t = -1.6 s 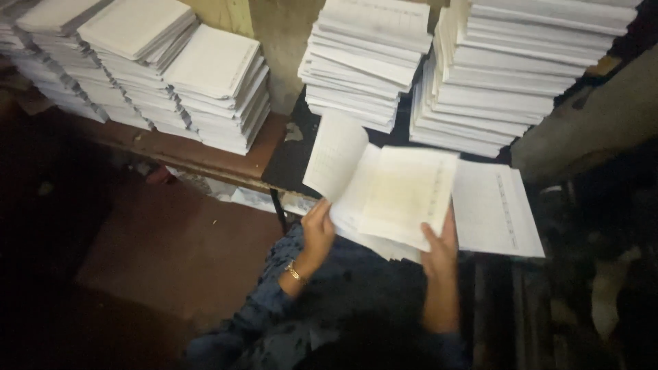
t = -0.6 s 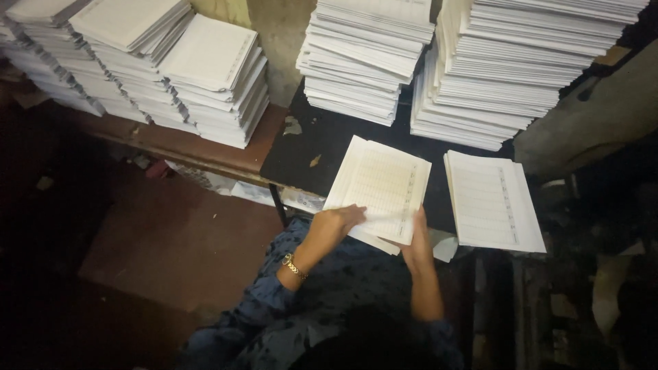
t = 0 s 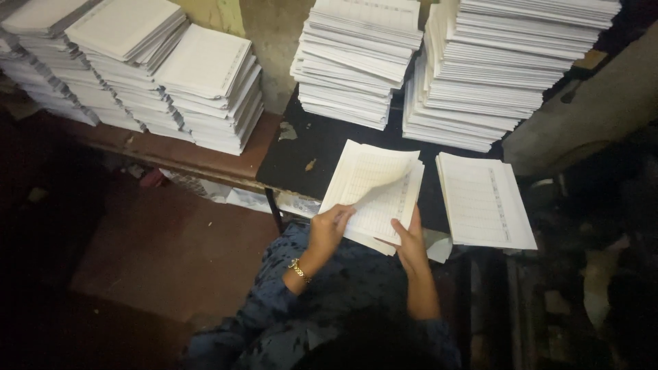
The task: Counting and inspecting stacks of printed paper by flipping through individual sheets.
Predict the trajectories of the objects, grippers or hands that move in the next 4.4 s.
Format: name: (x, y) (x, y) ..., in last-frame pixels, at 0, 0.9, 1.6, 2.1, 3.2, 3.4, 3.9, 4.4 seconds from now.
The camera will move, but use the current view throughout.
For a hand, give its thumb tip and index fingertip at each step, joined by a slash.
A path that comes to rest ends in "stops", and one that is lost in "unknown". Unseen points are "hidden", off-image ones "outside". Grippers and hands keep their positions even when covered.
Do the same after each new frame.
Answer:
bundle of printed paper sheets: (381, 195) (408, 182) (382, 192) (391, 198) (384, 194) (385, 195) (406, 195) (405, 187)
left hand: (352, 212)/(353, 213) (361, 249)/(350, 200) (360, 230)/(360, 220) (326, 206)/(329, 202) (362, 237)/(365, 220) (364, 230)/(365, 222) (330, 210)/(338, 208) (365, 239)/(353, 192)
right hand: (394, 218)/(414, 199) (421, 212)/(449, 190) (413, 206)/(413, 195) (407, 221)/(435, 197) (400, 221)/(420, 200) (419, 212)/(421, 200) (420, 225)/(447, 198) (421, 217)/(445, 192)

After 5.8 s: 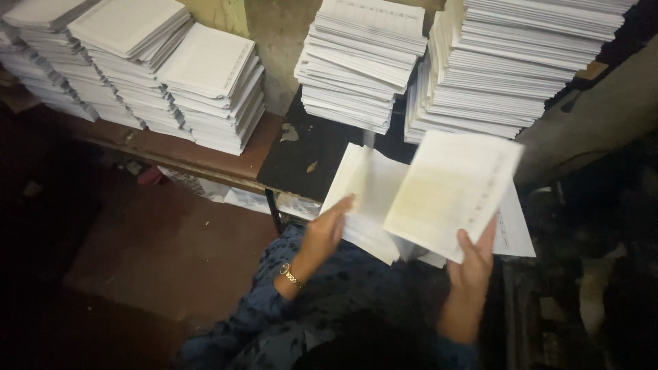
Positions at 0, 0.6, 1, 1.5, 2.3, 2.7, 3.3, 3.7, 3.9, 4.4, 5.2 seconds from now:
bundle of printed paper sheets: (452, 194) (384, 197) (382, 197) (381, 196) (457, 192) (383, 197) stops
left hand: (345, 215)/(353, 205) (365, 243)/(366, 221) (360, 222)/(365, 217) (363, 229)/(365, 226) (344, 218)/(361, 206) (371, 246)/(350, 190) (367, 232)/(368, 223) (359, 222)/(362, 220) (359, 221)/(361, 220) (347, 213)/(360, 200) (353, 216)/(348, 189)
right hand: (456, 226)/(498, 194) (393, 227)/(415, 205) (414, 214)/(413, 204) (395, 226)/(417, 204) (462, 226)/(506, 192) (394, 225)/(415, 204) (410, 215)/(416, 204) (395, 223)/(418, 206) (394, 223)/(418, 206) (395, 224)/(422, 201) (395, 224)/(418, 201)

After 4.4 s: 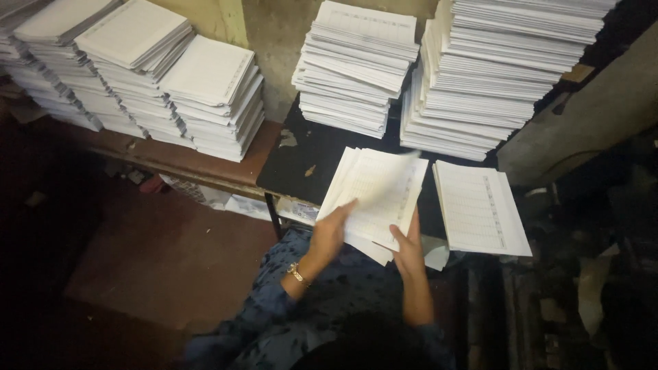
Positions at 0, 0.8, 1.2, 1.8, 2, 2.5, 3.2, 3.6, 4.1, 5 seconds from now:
bundle of printed paper sheets: (386, 199) (381, 197) (381, 197) (398, 196) (445, 193) (384, 196) (387, 201) (445, 191) (386, 200) (402, 196)
left hand: (344, 215)/(357, 201) (350, 217)/(345, 191) (357, 238)/(358, 217) (319, 203)/(324, 208) (329, 208)/(334, 198) (365, 239)/(350, 192) (350, 220)/(361, 204) (345, 225)/(362, 209) (364, 237)/(364, 207) (327, 208)/(333, 207)
right hand: (391, 225)/(418, 202) (392, 225)/(414, 202) (400, 214)/(412, 203) (415, 226)/(439, 200) (447, 232)/(490, 196) (394, 227)/(418, 203) (392, 224)/(418, 201) (445, 229)/(490, 193) (393, 225)/(418, 201) (412, 225)/(439, 198)

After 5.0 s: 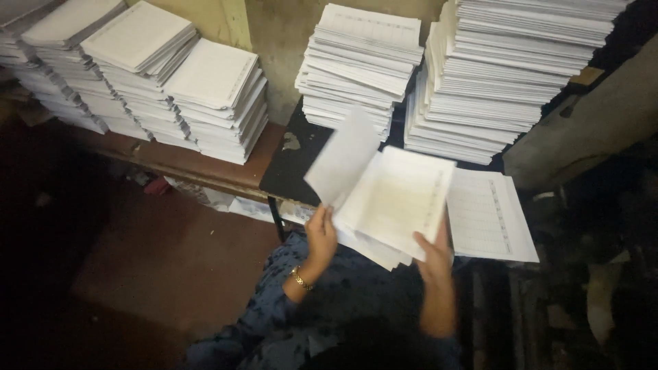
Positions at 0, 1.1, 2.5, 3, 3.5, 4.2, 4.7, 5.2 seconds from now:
bundle of printed paper sheets: (405, 201) (388, 203) (388, 203) (461, 196) (389, 204) (389, 204) (402, 200) (407, 199)
left hand: (329, 212)/(335, 211) (355, 218)/(356, 214) (362, 236)/(366, 205) (355, 239)/(364, 217) (370, 249)/(370, 226) (365, 233)/(372, 222) (334, 215)/(341, 215) (350, 231)/(361, 206)
right hand: (416, 231)/(443, 204) (418, 220)/(422, 211) (400, 230)/(421, 208) (458, 234)/(508, 201) (399, 230)/(423, 206) (431, 218)/(422, 206) (415, 234)/(440, 205) (418, 229)/(446, 204)

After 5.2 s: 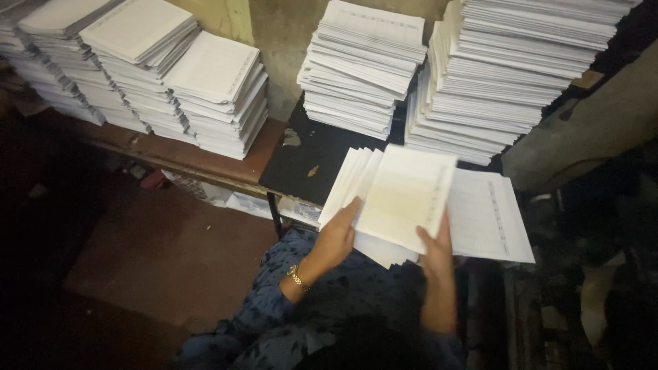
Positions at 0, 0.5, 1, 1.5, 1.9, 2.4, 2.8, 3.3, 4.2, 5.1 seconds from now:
bundle of printed paper sheets: (406, 197) (391, 203) (389, 202) (388, 203) (392, 202) (432, 195) (390, 200) stops
left hand: (349, 228)/(360, 203) (371, 239)/(371, 230) (365, 227)/(368, 222) (367, 230)/(370, 218) (335, 210)/(336, 205) (350, 229)/(365, 206) (367, 240)/(370, 223) (359, 226)/(368, 207) (369, 242)/(365, 210) (356, 223)/(359, 215)
right hand: (417, 227)/(445, 203) (420, 219)/(423, 204) (422, 218)/(424, 207) (423, 216)/(423, 203) (406, 229)/(430, 208) (442, 229)/(476, 209) (400, 227)/(424, 205) (399, 227)/(426, 206) (403, 228)/(430, 202) (428, 219)/(425, 203)

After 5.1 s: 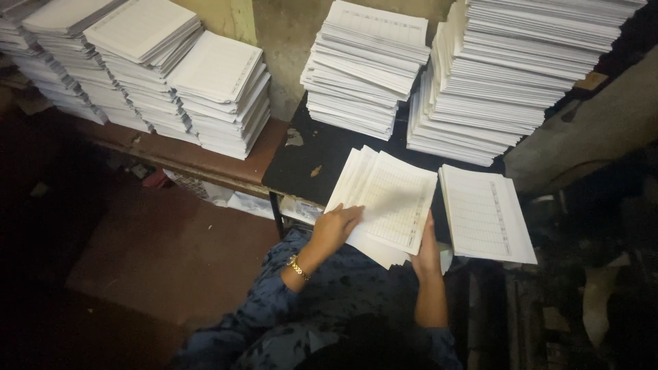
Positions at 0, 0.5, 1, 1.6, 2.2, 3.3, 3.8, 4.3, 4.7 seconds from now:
bundle of printed paper sheets: (395, 201) (452, 200) (482, 195) (396, 199) (395, 200) (398, 201) (401, 203) (478, 198) (399, 200)
left hand: (359, 222)/(361, 214) (348, 214)/(356, 206) (359, 222)/(359, 219) (376, 238)/(375, 214) (369, 221)/(370, 217) (372, 236)/(373, 220) (363, 227)/(374, 208) (352, 232)/(375, 209) (374, 238)/(375, 213)
right hand: (431, 218)/(428, 203) (453, 237)/(494, 210) (478, 236)/(515, 202) (405, 227)/(431, 203) (432, 212)/(426, 198) (406, 227)/(433, 204) (403, 225)/(434, 202) (472, 244)/(513, 204) (401, 226)/(431, 201)

